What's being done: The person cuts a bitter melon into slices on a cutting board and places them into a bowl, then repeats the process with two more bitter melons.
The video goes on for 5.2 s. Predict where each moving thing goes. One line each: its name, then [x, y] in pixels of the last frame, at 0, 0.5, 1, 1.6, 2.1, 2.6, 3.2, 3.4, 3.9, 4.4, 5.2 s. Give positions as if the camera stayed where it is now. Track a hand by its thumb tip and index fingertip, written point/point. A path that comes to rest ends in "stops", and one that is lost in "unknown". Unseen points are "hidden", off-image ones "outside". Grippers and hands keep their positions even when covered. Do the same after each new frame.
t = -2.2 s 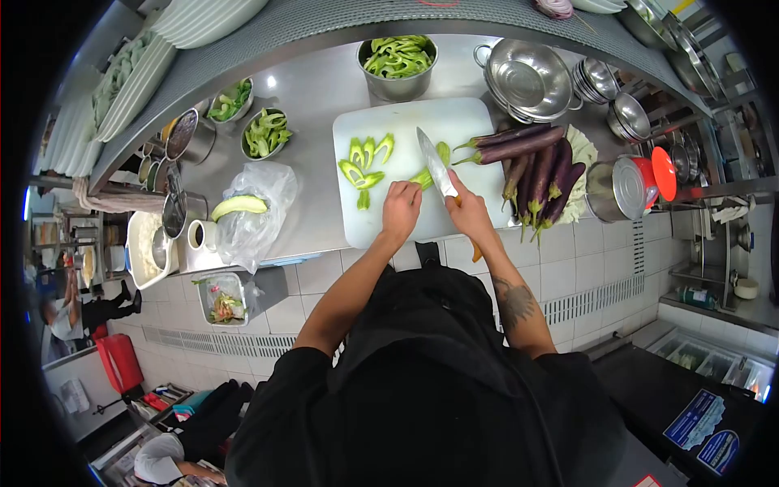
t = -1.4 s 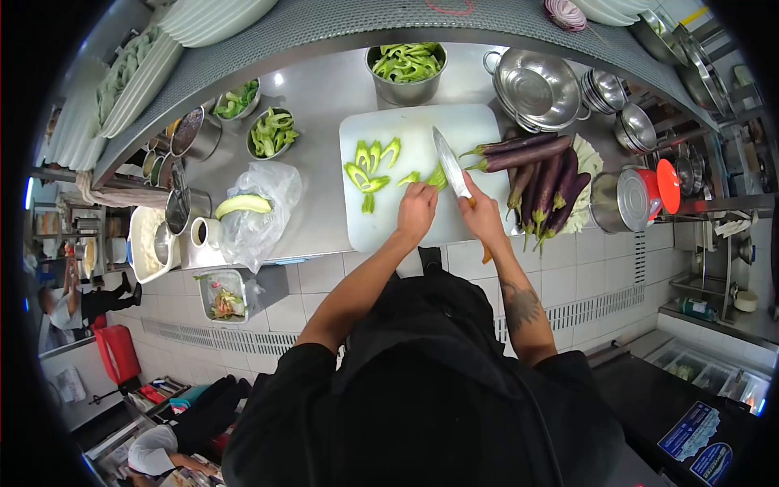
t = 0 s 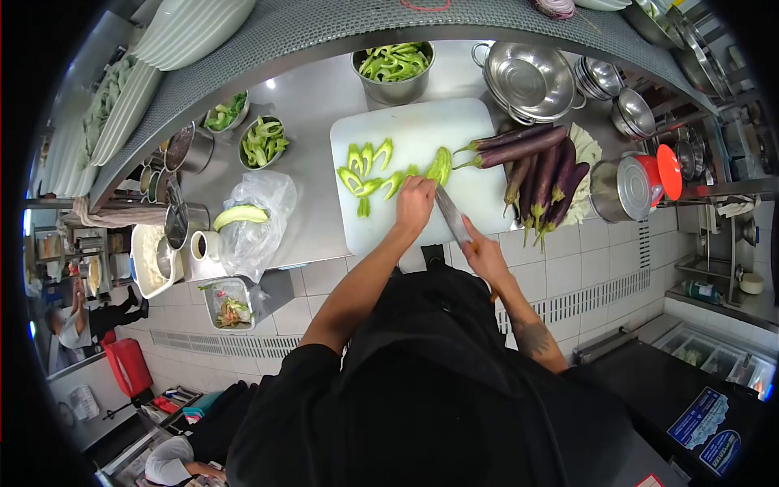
kitchen knife with orange handle: [459, 230] [484, 240] [468, 201] [450, 240] [454, 179] [476, 236] [464, 196] [462, 201] [467, 246] [454, 235] [447, 213]
short bitter melon piece: [439, 167] [443, 165] [434, 185] [432, 183] [437, 182] [444, 185] [441, 185] [442, 185] [439, 182] hidden hidden
bunch of bitter melon slices: [364, 172] [363, 168] [372, 171] [372, 171] [372, 171] [372, 171] [372, 171] [372, 171] [372, 171] [372, 171] [387, 170]
left hand: [432, 183]/[431, 184] [410, 167]/[411, 157] [433, 194]/[430, 176] [425, 194]/[424, 191] [437, 193]/[437, 187] [435, 184]/[432, 176] [441, 193]/[440, 188] [441, 193]/[440, 190] [437, 180]/[438, 172] [417, 208]/[424, 197] [395, 195]/[385, 141]
right hand: [466, 240]/[465, 210] [488, 258]/[494, 230] [472, 219]/[478, 188] [458, 250]/[458, 220] [460, 193]/[462, 165] [482, 251]/[486, 221] [468, 211]/[471, 183] [466, 216]/[471, 188] [477, 270]/[476, 241] [472, 265]/[462, 240] [444, 233]/[451, 207]

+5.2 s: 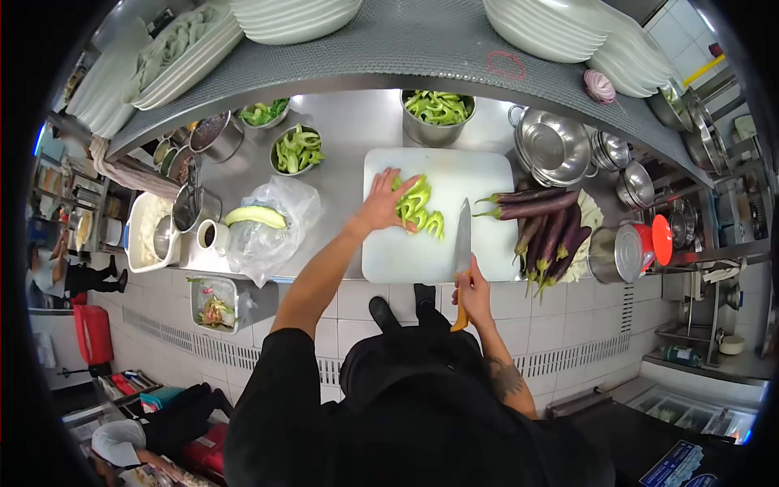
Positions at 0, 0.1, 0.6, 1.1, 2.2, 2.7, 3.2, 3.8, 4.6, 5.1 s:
kitchen knife with orange handle: [463, 256] [453, 261] [421, 278] [468, 186] [448, 270] [442, 254] [504, 191] [505, 214] [477, 234] [463, 242]
bunch of bitter melon slices: [415, 206] [423, 209] [419, 217] [444, 119] hidden hidden hidden hidden hidden hidden
left hand: [418, 230]/[419, 179] [436, 235]/[427, 187] [427, 230]/[427, 211] [452, 108]/[448, 92] [455, 209]/[445, 191] [437, 190]/[438, 180] [402, 97]/[402, 91] [359, 90]/[359, 84] [379, 78]/[381, 65] [384, 92]/[383, 86]
right hand: [457, 274]/[467, 251] [451, 278]/[460, 259] [426, 287]/[428, 267] [471, 205]/[476, 179] [454, 282]/[456, 266] [451, 265]/[451, 247] [508, 206]/[510, 184] [511, 235]/[511, 215] [482, 254]/[486, 235] [461, 262]/[473, 243]

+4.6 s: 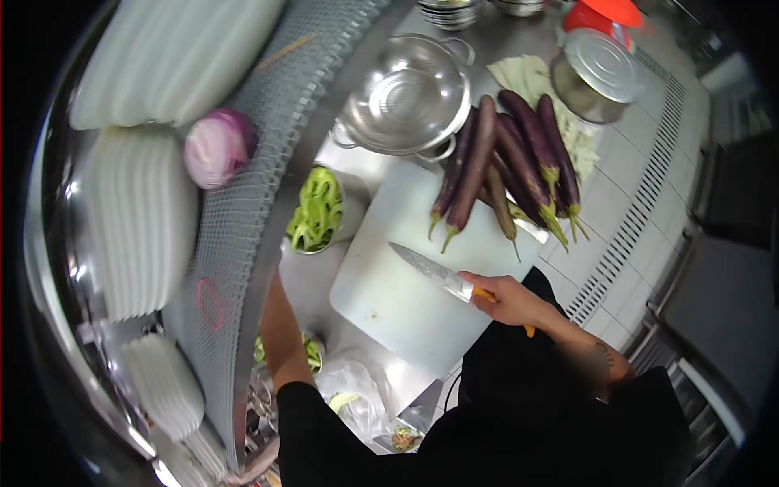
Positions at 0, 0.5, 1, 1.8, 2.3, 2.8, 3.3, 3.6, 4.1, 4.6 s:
kitchen knife with orange handle: [454, 284] [453, 300] [457, 302] [462, 299] [464, 301] [464, 308] [453, 315] [450, 312] stops
long bitter melon half: [342, 399] [342, 399] [342, 399] [342, 399] [342, 399] [342, 399] [342, 399] [342, 399] [342, 399] [328, 412]
large steel bowl of melon slices: [324, 209] [324, 209] [324, 209] [324, 209] [324, 209] [324, 209] [306, 252] [302, 257] stops
left hand: [269, 232]/[257, 224] [282, 241]/[276, 238] [297, 246]/[288, 242] [279, 249]/[286, 246] [280, 259]/[290, 254] [282, 274]/[291, 271] [301, 267]/[303, 268] [288, 269]/[297, 272] [333, 387]/[323, 385] [336, 411]/[319, 404]
right hand: [477, 297]/[464, 270] [472, 317]/[463, 289] [474, 319]/[466, 291] [481, 316]/[471, 288] [484, 316]/[476, 289] [484, 322]/[474, 295] [473, 327]/[460, 304] stops

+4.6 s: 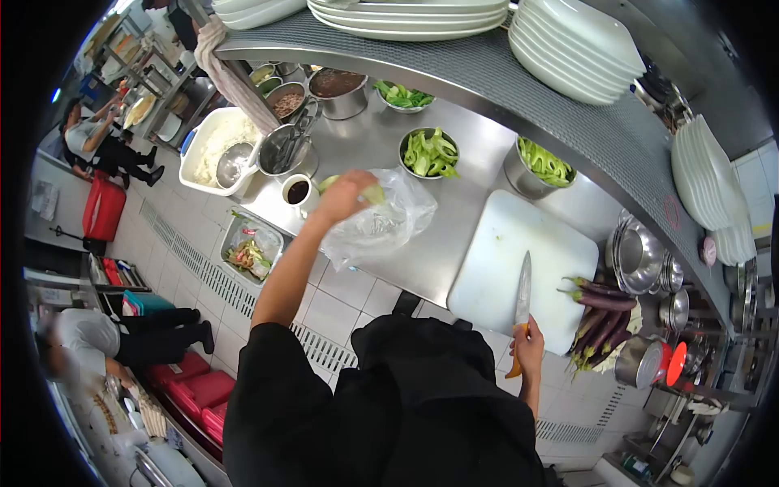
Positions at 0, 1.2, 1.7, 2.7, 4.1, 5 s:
kitchen knife with orange handle: [522, 307] [542, 347] [545, 349] [550, 323] [538, 325] [544, 337]
long bitter melon half: [354, 187] [574, 311] [574, 306] [527, 265] [547, 285] [550, 290]
left hand: [365, 200]/[374, 178] [501, 282]/[505, 277] [569, 331]/[582, 332] [504, 269]/[504, 254] [516, 301]/[518, 297] [521, 289]/[521, 284]
right hand: [519, 327]/[527, 313] [537, 362]/[546, 351] [542, 358]/[552, 348] [544, 343]/[558, 324] [536, 343]/[548, 322] [540, 357]/[554, 337]

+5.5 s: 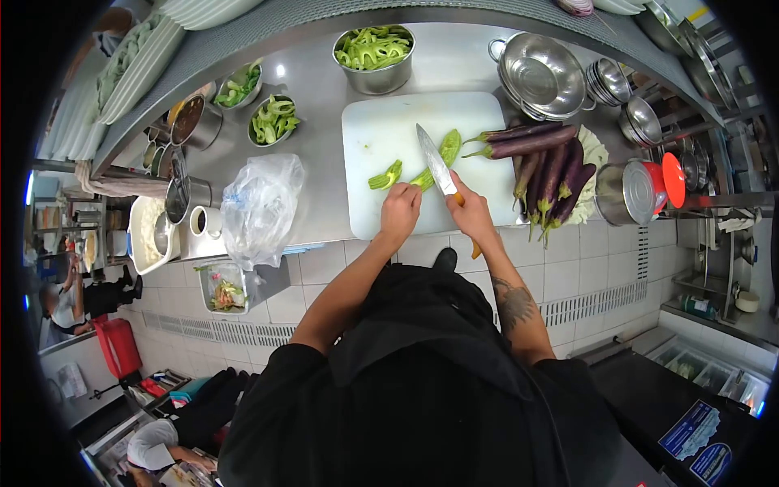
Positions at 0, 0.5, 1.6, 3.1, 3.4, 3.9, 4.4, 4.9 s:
kitchen knife with orange handle: [443, 179] [461, 210] [478, 222] [458, 189] [467, 245] stops
handful of bitter melon slices: [386, 177] [386, 177] [386, 177] [386, 177] [386, 177] [393, 156] [393, 143] [372, 40]
left hand: [418, 190]/[417, 186] [420, 183]/[420, 180] [433, 193]/[429, 175] [437, 191]/[437, 188] [427, 184]/[425, 179] [396, 159]/[389, 137] [402, 152]/[399, 133] [380, 51]/[366, 34]
right hand: [451, 197]/[453, 170] [469, 230]/[471, 201] [483, 245]/[492, 218] [464, 207]/[466, 181] [475, 263]/[478, 235] [479, 268]/[484, 241] [477, 268]/[483, 242] [475, 274]/[483, 249]

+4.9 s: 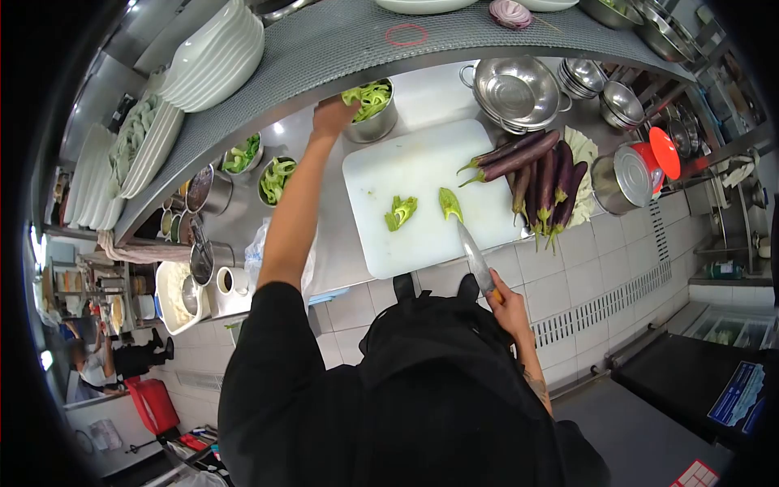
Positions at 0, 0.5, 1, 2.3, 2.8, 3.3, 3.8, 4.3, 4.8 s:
kitchen knife with orange handle: [480, 270] [496, 253] [465, 213] [473, 230] [484, 275] [480, 273] [500, 263] [466, 230] [458, 237]
long bitter melon half: [449, 203] [454, 202] [447, 213] [449, 211] [462, 230] hidden hidden hidden hidden
small pile of bitter melon slices: [400, 212] [400, 212] [400, 212] [400, 212] [400, 212] [400, 212] [400, 212] [400, 212] [418, 210]
left hand: [362, 102]/[346, 89] [458, 205]/[447, 193] [443, 223]/[442, 221] [450, 219]/[450, 217] [458, 216]/[451, 214] [443, 212]/[433, 209] [442, 216]/[433, 212] [364, 114]/[352, 108] [437, 209]/[421, 194]
right hand: [489, 292]/[493, 268] [499, 276]/[506, 253] [473, 226]/[475, 201] [480, 248]/[481, 223] [493, 296]/[494, 268] [493, 296]/[493, 268] [507, 292]/[509, 266] [468, 265]/[471, 234] [466, 262]/[467, 239]

